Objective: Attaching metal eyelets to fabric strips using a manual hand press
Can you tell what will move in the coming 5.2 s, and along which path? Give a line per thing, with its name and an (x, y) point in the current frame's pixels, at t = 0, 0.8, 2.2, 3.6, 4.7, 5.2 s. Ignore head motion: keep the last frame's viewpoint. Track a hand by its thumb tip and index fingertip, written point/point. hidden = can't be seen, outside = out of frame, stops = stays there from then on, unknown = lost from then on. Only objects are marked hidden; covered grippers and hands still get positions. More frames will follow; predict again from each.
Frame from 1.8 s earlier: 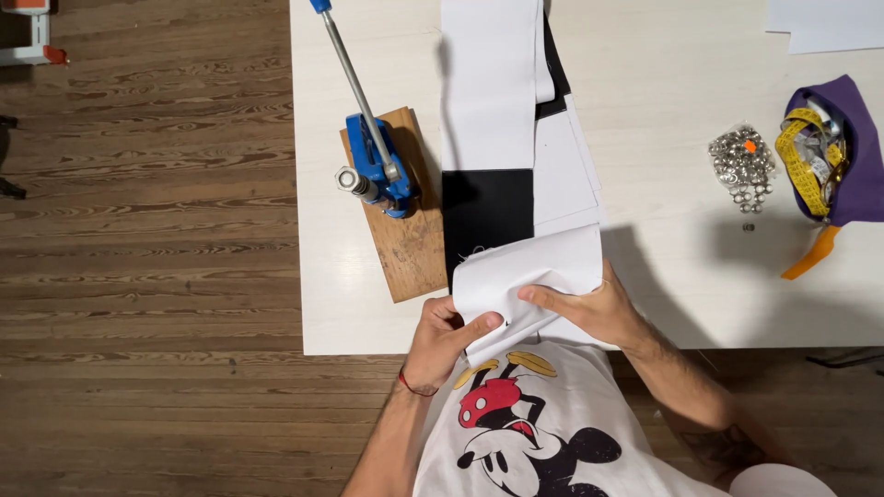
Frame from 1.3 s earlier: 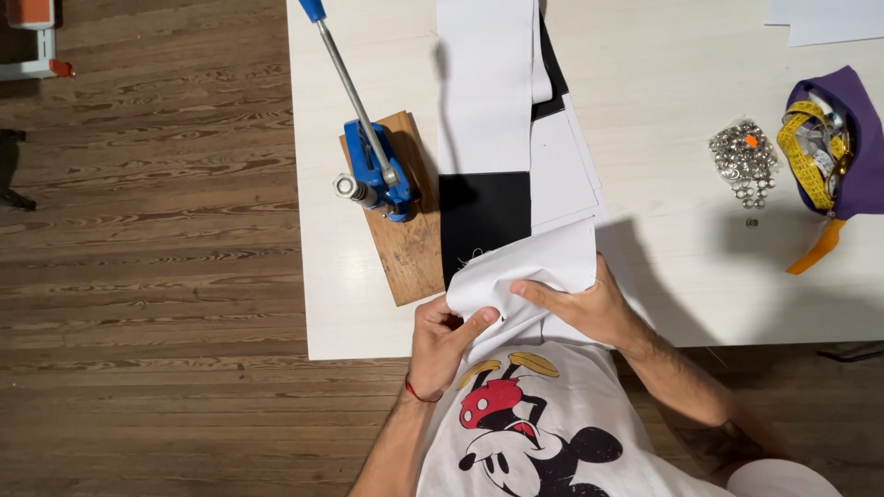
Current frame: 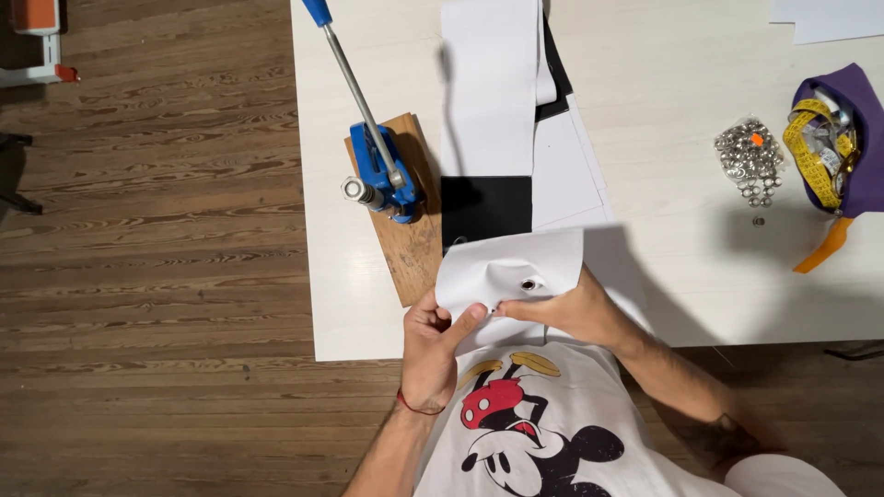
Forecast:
metal eyelet: hidden hidden hidden (503, 324) (504, 339) (504, 344)
left hand: (485, 310)/(473, 287) (483, 319)/(463, 290) (503, 319)/(486, 282) (496, 320)/(456, 302) (500, 332)/(458, 311) (481, 314)/(456, 295)
right hand: (500, 318)/(510, 265) (495, 320)/(505, 268) (506, 320)/(497, 312) (506, 328)/(496, 317) (508, 339)/(514, 347) (508, 315)/(529, 264)

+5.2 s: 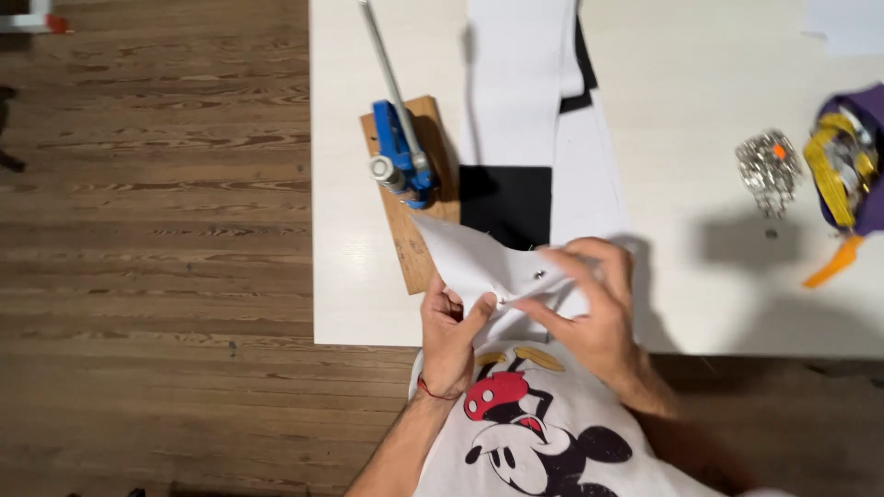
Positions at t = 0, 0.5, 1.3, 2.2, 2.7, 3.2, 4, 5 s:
black and white fabric strip: (506, 210) (510, 208) (494, 217) (490, 225) (491, 219) (500, 218) stops
left hand: (492, 302)/(468, 281) (507, 327)/(502, 311) (503, 343)/(490, 321) (501, 343)/(500, 341) (501, 336)/(499, 346) (509, 330)/(518, 331) (514, 349)/(515, 344) (510, 340)/(509, 333)
right hand: (524, 304)/(551, 254) (570, 331)/(563, 271) (533, 346)/(532, 306) (529, 334)/(538, 309) (517, 334)/(544, 306) (517, 341)/(540, 317) (530, 340)/(531, 291) (517, 317)/(532, 286)

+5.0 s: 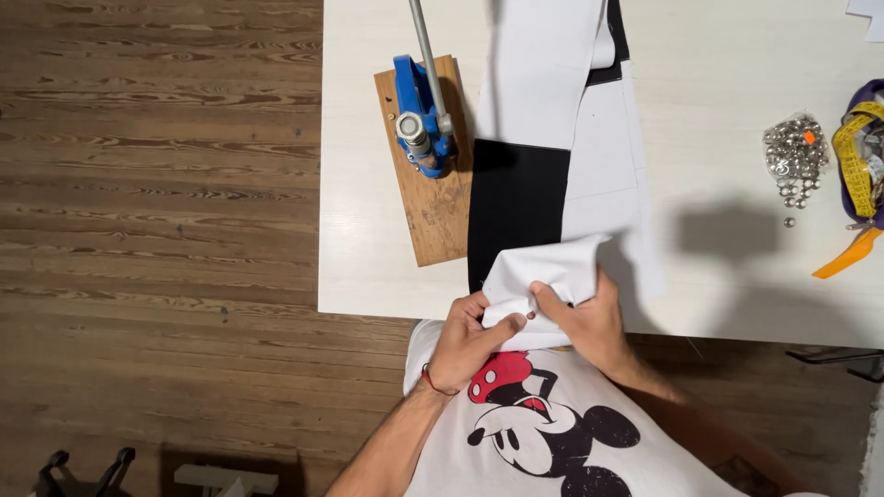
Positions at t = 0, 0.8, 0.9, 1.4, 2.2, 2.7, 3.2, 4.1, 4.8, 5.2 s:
black and white fabric strip: (519, 196) (521, 206) (522, 209) (521, 209) (527, 210) (528, 210) (529, 212) (532, 208) (508, 201) (487, 171)
metal eyelet: (530, 316) (543, 341) (544, 343) (542, 341) (544, 350) (537, 340) (539, 339) (538, 317) (476, 256) (453, 203)
left hand: (525, 319)/(523, 313) (539, 343)/(523, 351) (541, 341)/(527, 350) (533, 348)/(522, 357) (536, 352)/(524, 358) (530, 344)/(523, 344) (534, 344)/(527, 344) (537, 321)/(532, 321) (482, 264)/(476, 263) (456, 206)/(455, 208)
right hand: (529, 297)/(545, 265) (543, 329)/(534, 324) (544, 327)/(536, 326) (539, 330)/(542, 329) (546, 341)/(554, 340) (547, 344)/(535, 329) (545, 340)/(536, 327) (541, 324)/(536, 307) (505, 212)/(521, 139) (490, 143)/(500, 75)

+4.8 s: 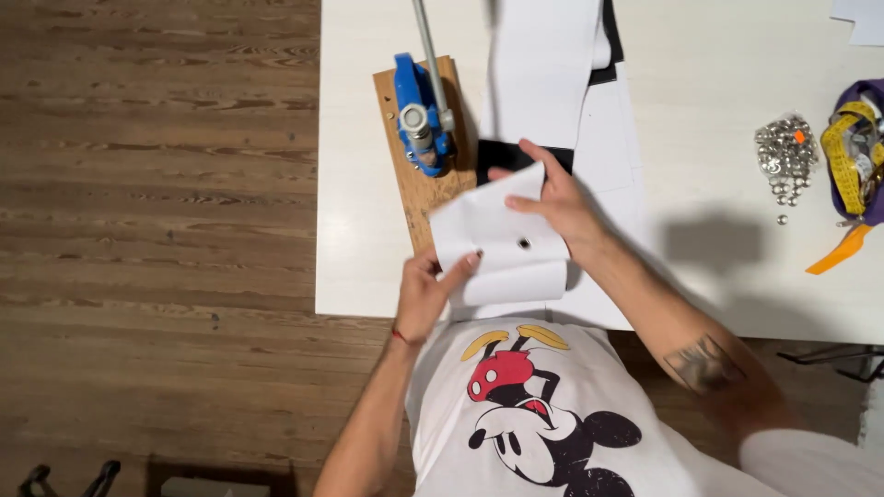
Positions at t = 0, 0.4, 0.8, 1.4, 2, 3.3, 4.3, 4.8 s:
black and white fabric strip: (511, 200) (490, 171) (491, 174) (475, 201) (471, 203) (492, 198) stops
metal eyelet: (479, 254) (457, 202) (462, 195) (432, 169) hidden hidden hidden hidden
left hand: (486, 262)/(479, 261) (460, 205)/(458, 207) (457, 196)/(458, 197) (420, 169)/(420, 163) (415, 160)/(400, 174) (425, 167)/(414, 172) stops
right hand: (508, 211)/(523, 140) (493, 143)/(503, 78) (488, 129)/(489, 103) (447, 98)/(469, 61) (449, 92)/(471, 54) (768, 196)/(796, 188) (719, 222)/(737, 210) (710, 199)/(719, 198)

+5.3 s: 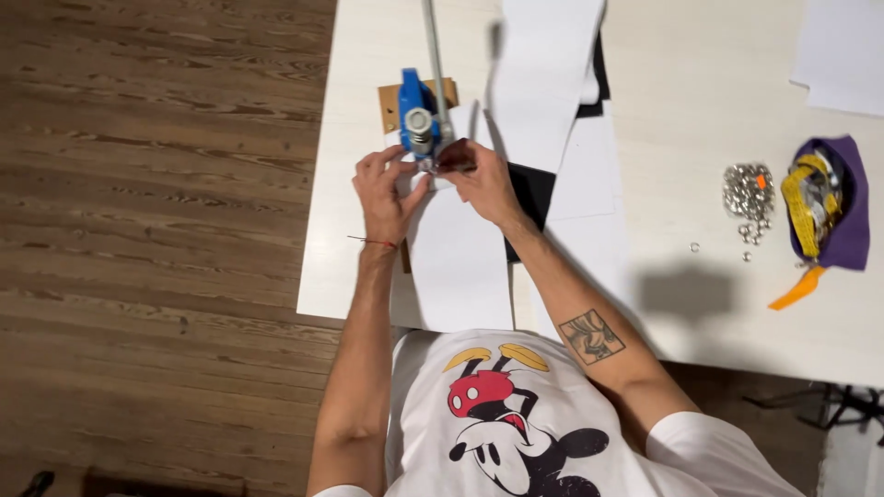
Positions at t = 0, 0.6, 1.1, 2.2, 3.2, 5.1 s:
black and white fabric strip: (477, 232) (462, 231) (456, 237) (463, 231) (474, 220) (461, 189)

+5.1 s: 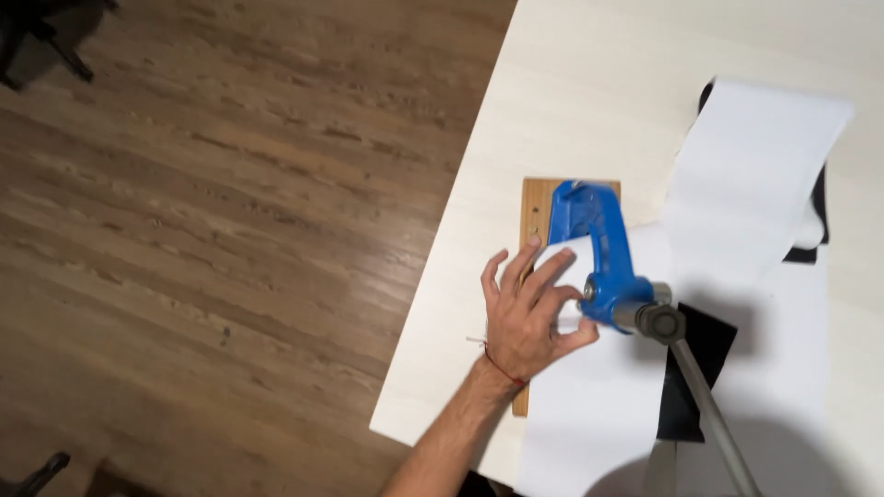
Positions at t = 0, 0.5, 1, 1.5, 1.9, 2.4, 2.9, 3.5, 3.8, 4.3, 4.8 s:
black and white fabric strip: (628, 356) (628, 358) (628, 358) (634, 383) (681, 445) outside outside hidden outside hidden hidden
blue-handled hand press lever: hidden hidden (708, 426) (685, 128) stops
metal eyelet: hidden hidden hidden hidden (611, 403) (751, 446) outside outside outside hidden hidden
left hand: (591, 310)/(577, 297) (619, 165)/(596, 215) (600, 167)/(601, 193) (553, 293)/(546, 301) (561, 387)/(558, 391) outside outside outside outside outside unknown

